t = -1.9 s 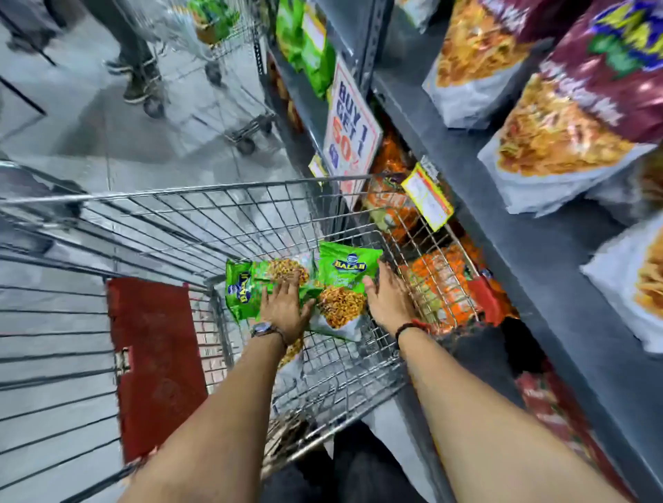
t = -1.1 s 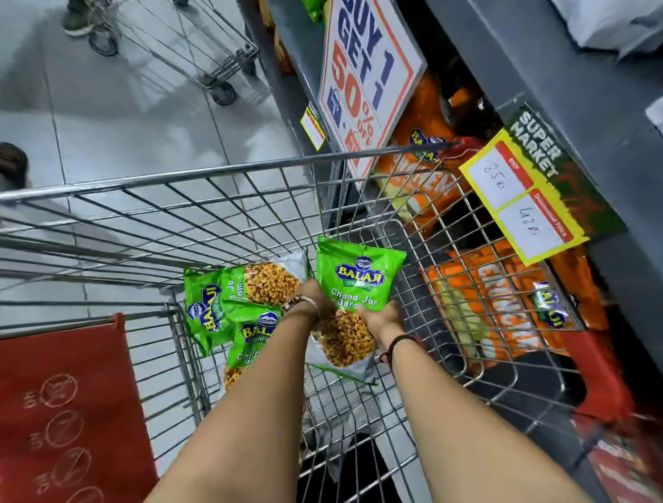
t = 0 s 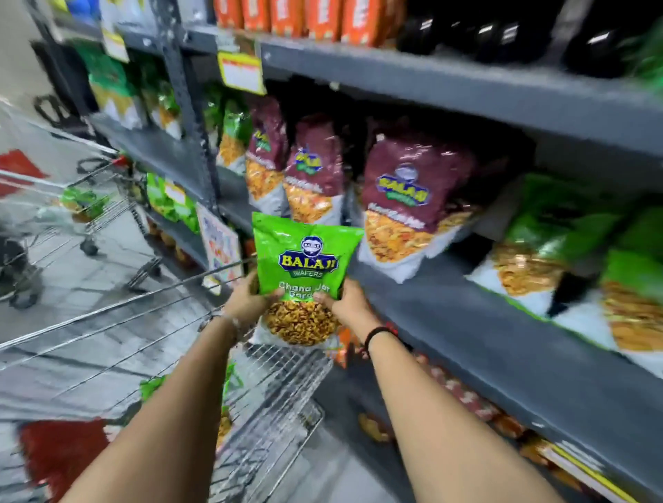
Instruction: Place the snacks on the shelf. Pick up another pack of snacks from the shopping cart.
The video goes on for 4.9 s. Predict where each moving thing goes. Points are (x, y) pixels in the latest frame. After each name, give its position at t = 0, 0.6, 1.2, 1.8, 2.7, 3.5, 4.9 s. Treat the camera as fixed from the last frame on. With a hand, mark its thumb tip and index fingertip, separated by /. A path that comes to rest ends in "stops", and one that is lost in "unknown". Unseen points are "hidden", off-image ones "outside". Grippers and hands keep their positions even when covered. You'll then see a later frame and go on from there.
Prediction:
green Balaji Chana Jor Garam snack pack: (302, 283) (531, 284) (508, 270) (492, 272) stops
green Balaji Chana Jor Garam snack pack: (226, 399) (226, 399) (226, 399) (226, 399) (208, 415) (216, 336) (646, 315)
left hand: (279, 297)/(276, 277) (508, 275)/(504, 258) (489, 255)/(478, 240) (266, 340)/(253, 334) (197, 415)/(178, 425) (197, 353)/(189, 342) (638, 298)/(591, 283)
right hand: (314, 298)/(322, 286) (557, 286)/(573, 275) (524, 272)/(542, 270) (329, 324)/(343, 302) (211, 426)/(235, 415) (216, 348)/(233, 336) (631, 329)/(648, 323)

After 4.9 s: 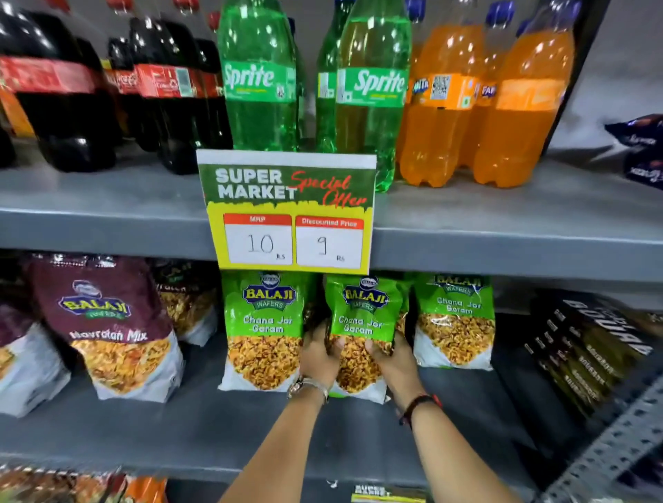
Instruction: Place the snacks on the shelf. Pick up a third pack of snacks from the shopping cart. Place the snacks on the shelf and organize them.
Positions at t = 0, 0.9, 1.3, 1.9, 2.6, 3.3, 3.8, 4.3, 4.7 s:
green Balaji Chana Jor Garam snack pack: outside outside outside outside outside outside (367, 404) (446, 338) (444, 355)
left hand: (349, 326)/(327, 318) outside outside outside outside outside (327, 423)/(330, 392) (430, 341)/(417, 315) (426, 375)/(407, 336)
right hand: (364, 345)/(375, 330) outside outside outside outside outside (371, 438)/(388, 389) (462, 336)/(474, 312) (452, 359)/(477, 343)

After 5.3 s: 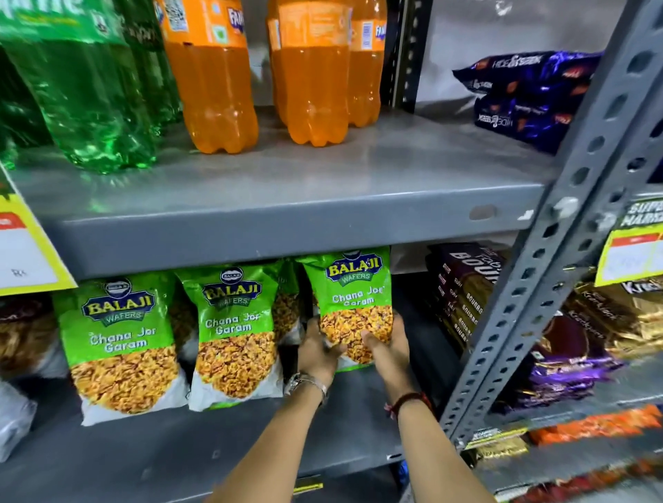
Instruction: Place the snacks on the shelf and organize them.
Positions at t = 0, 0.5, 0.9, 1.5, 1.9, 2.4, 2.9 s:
green Balaji Chana Jor Garam snack pack: (122, 347) (122, 347) (122, 347) (122, 347) (116, 339) (129, 339) (150, 334)
green Balaji Chana Jor Garam snack pack: (234, 334) (234, 334) (237, 330) (272, 321) (259, 324) stops
left hand: (345, 344)/(318, 318) (321, 348)/(304, 322) (212, 372)/(186, 343) (247, 363)/(230, 332) (160, 366)/(136, 339) (108, 375)/(72, 358) (123, 373)/(116, 355)
right hand: (357, 334)/(376, 313) (351, 327)/(383, 305) (242, 368)/(269, 337) (273, 357)/(298, 327) (235, 346)/(265, 297) (131, 376)/(171, 329) (154, 376)/(186, 349)

